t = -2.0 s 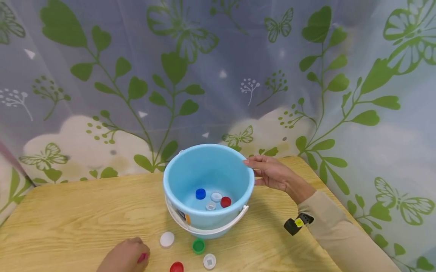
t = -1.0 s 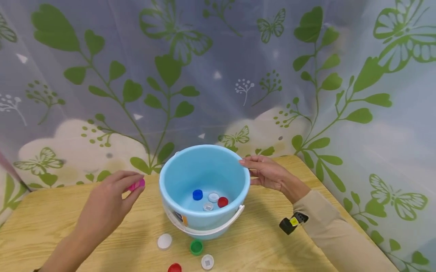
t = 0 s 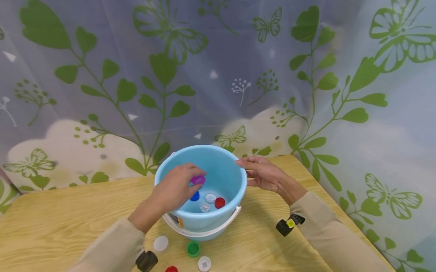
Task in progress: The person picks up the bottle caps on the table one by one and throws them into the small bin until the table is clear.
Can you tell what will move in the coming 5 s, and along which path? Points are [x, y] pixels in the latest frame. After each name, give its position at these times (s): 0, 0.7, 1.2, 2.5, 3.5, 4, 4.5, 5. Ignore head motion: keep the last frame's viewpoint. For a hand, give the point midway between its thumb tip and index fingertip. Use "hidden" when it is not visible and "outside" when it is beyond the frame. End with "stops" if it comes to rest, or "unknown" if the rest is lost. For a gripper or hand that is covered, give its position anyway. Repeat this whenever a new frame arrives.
magenta bottle cap: [198, 180] [183, 205] stops
plain white bottle cap: [161, 243] [161, 243] [161, 243] [158, 244] [178, 161] [202, 173] [201, 193] [194, 210]
left hand: [206, 178] [186, 158] [157, 205] [166, 237] [185, 161] [209, 172] [210, 167] [196, 155]

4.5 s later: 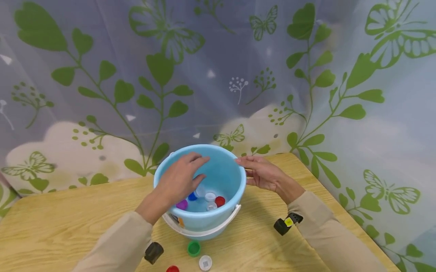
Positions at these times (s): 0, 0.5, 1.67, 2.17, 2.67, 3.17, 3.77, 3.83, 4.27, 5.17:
plain white bottle cap: [200, 192] [193, 210] stops
red bottle cap: [172, 269] [172, 269] [172, 269] [170, 269] [159, 236] [144, 194] [198, 171] [199, 172] [200, 182] hidden
left hand: [209, 166] [195, 154] [180, 264] outside unknown

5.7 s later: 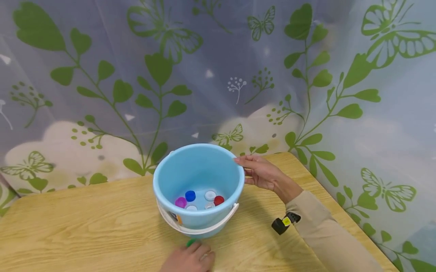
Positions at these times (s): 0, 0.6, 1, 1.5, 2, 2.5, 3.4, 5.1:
white bottle cap with square mark: hidden hidden hidden hidden [211, 165] [205, 170] [199, 191] [199, 191]
green bottle cap: [191, 243] [191, 243] [191, 243] [191, 243] [191, 243] [191, 243] [191, 243] [186, 267]
left hand: [216, 261] [211, 271] [211, 269] [222, 250] [219, 167] [214, 170] [208, 181] [194, 270]

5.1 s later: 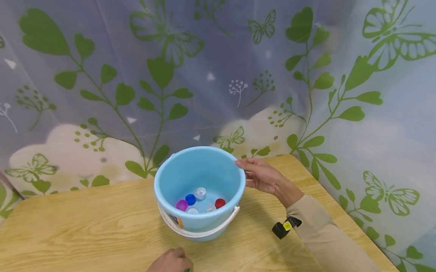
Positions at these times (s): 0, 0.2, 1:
green bottle cap: [187, 270] [190, 249] [198, 164]

